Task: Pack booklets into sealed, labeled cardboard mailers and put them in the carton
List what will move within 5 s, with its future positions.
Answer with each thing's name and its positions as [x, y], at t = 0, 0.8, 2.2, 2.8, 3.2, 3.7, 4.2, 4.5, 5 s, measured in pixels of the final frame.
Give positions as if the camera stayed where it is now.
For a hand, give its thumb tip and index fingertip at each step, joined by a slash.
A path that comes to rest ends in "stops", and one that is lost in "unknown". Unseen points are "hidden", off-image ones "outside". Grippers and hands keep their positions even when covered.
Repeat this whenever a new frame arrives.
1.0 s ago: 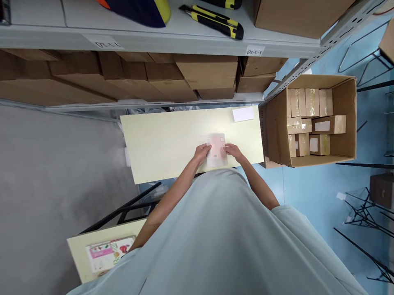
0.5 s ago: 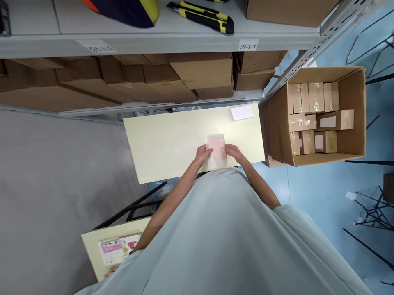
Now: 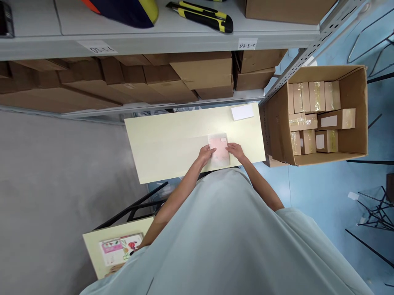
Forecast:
yellow and black utility knife: [202, 16] [202, 16] [199, 126] [220, 156] [216, 146] [212, 143] [211, 144] [212, 147] [212, 154]
left hand: [219, 147]/[216, 147] [203, 138]/[203, 135] [211, 117]/[207, 114] [218, 160]/[219, 159] [203, 145]/[205, 145] [204, 136]/[203, 141] stops
right hand: [225, 148]/[226, 145] [226, 134]/[225, 133] [206, 116]/[204, 110] [219, 161]/[220, 154] [215, 152]/[218, 145] [211, 149]/[214, 141] [213, 152]/[214, 143] [213, 154]/[215, 147] [215, 164]/[215, 155]

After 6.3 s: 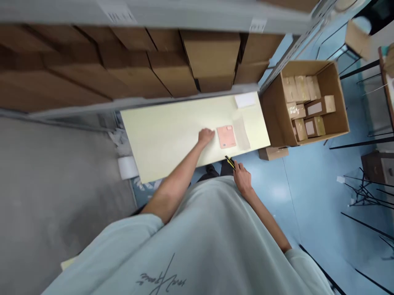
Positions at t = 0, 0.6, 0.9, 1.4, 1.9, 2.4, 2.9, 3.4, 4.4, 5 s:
pink booklet: [226, 137] [226, 137] [226, 137] [226, 137] [226, 137] [226, 137] [226, 137] [226, 137] [234, 131] [212, 125]
translucent wrapping sheet: [239, 134] [239, 134] [239, 134] [239, 134] [239, 134] [243, 129] [246, 128] [236, 132] [235, 132] [212, 125]
yellow and black utility knife: [231, 163] [231, 64] outside outside stops
left hand: [214, 133]/[215, 135] [227, 76]/[230, 67] [225, 26]/[227, 7] [214, 106]/[213, 100] [218, 147]/[217, 144] [228, 140]/[224, 136] [233, 141]/[229, 137] [227, 138]/[221, 137] [227, 136]/[228, 137] [216, 134]/[217, 135]
right hand: [236, 171]/[234, 162] [233, 77]/[233, 66] [229, 5]/outside [233, 20]/[230, 10] [246, 132]/[250, 132] [247, 127]/[249, 130] [250, 128]/[254, 131] [234, 130]/[235, 133] [238, 132]/[235, 132] [219, 136]/[217, 136]

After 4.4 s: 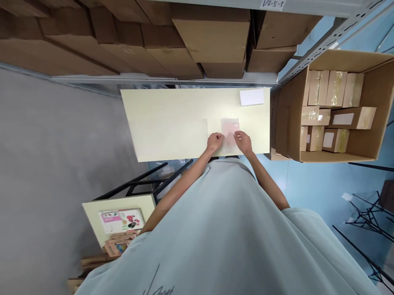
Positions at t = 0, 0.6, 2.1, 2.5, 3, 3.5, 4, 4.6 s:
pink booklet: [230, 134] [202, 128] [152, 140] [146, 139] [109, 143] [114, 146] [117, 133] [125, 115]
translucent wrapping sheet: [230, 135] [204, 127] [162, 141] [156, 140] [127, 139] [131, 142] [133, 133] [136, 114]
left hand: [223, 137]/[224, 138] [204, 138]/[206, 138] [143, 148]/[147, 145] [140, 146]/[142, 145] [99, 146]/[99, 146] [94, 148]/[102, 147] [99, 139]/[107, 139] [113, 118]/[116, 119]
right hand: [234, 135]/[233, 134] [208, 140]/[206, 138] unknown

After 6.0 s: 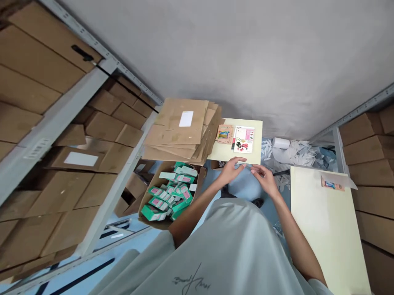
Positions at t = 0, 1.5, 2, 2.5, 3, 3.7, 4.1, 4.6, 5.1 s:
small cardboard mailer box: [183, 123] [160, 123] [159, 121] [196, 125] [309, 187] outside outside outside outside
left hand: [245, 165]/[246, 162] [181, 149]/[180, 146] [185, 147]/[185, 145] [195, 147]/[197, 149] [279, 168]/[277, 163] [359, 223]/[354, 219] [359, 216]/[360, 213] [347, 226]/[354, 217] [343, 215]/[342, 216]
right hand: [251, 171]/[250, 167] [191, 140]/[196, 145] [192, 130]/[195, 133] [227, 163]/[230, 167] [308, 220]/[308, 218] [353, 286]/[345, 282] [350, 273]/[347, 276] [344, 258]/[341, 263] [359, 274]/[355, 270]

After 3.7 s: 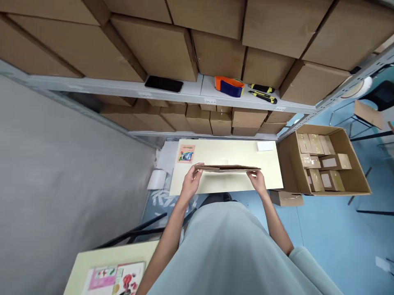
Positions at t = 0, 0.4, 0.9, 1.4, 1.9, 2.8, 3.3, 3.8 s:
small cardboard mailer box: [227, 169] [220, 164] [219, 166] [220, 162] [225, 157] stops
left hand: [202, 169]/[203, 164] [200, 161]/[201, 152] [211, 168]/[207, 154] [203, 168]/[206, 165] [204, 162]/[205, 163] [217, 165]/[216, 159] [210, 158]/[210, 148] [211, 157]/[211, 157]
right hand: [247, 171]/[248, 170] [240, 173]/[244, 170] [232, 176]/[238, 172] [240, 166]/[239, 166] [245, 162]/[243, 162] [237, 167]/[236, 163] [240, 158]/[240, 151] [238, 157]/[237, 158]

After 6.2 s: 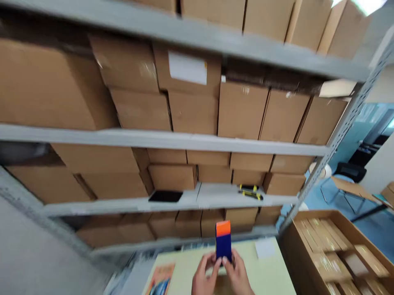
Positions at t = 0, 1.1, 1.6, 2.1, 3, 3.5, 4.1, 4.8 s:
orange and blue tape dispenser: [223, 242] outside outside outside [233, 282] [232, 285] [245, 282] [272, 278]
left hand: [220, 257]/[220, 255] outside outside outside [202, 291]/outside [205, 290]/[209, 292] [213, 278]/[214, 282] [213, 277]/[213, 293]
right hand: [221, 258]/[217, 248] outside outside outside [217, 291]/[234, 292] [218, 292]/[237, 290] [235, 292]/[250, 289] [270, 281]/[281, 285]

